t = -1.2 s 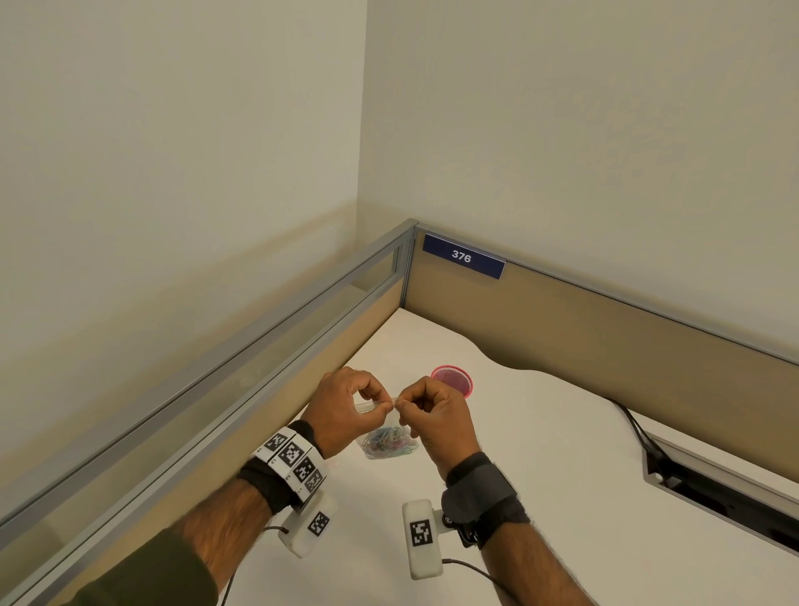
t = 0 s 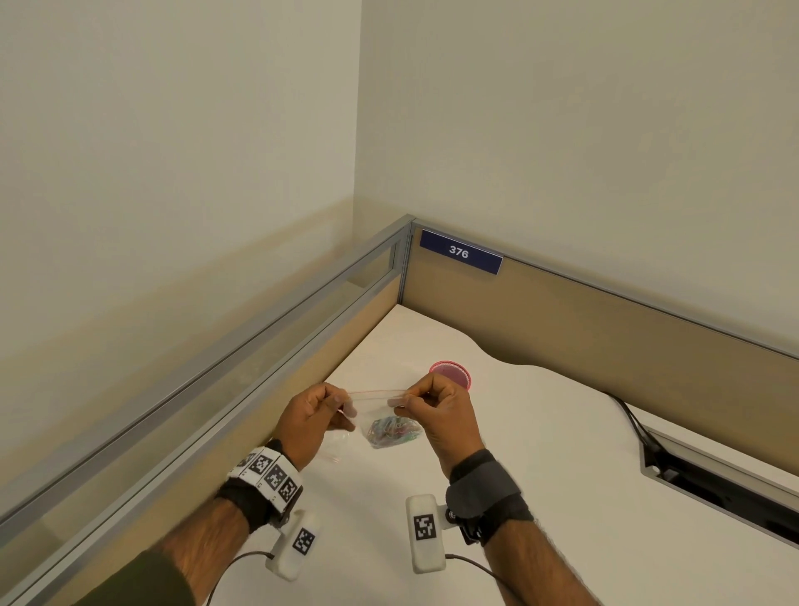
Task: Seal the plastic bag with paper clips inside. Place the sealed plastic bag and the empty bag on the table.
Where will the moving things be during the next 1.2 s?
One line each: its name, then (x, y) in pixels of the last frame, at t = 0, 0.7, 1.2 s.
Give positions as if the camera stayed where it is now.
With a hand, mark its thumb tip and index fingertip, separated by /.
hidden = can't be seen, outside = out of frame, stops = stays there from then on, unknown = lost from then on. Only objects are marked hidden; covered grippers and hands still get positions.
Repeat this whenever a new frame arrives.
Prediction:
left hand: (341, 392)/(346, 408) (381, 403)/(377, 387) (370, 400)/(383, 367)
right hand: (404, 400)/(409, 402) (427, 395)/(423, 403) (405, 420)/(408, 414)

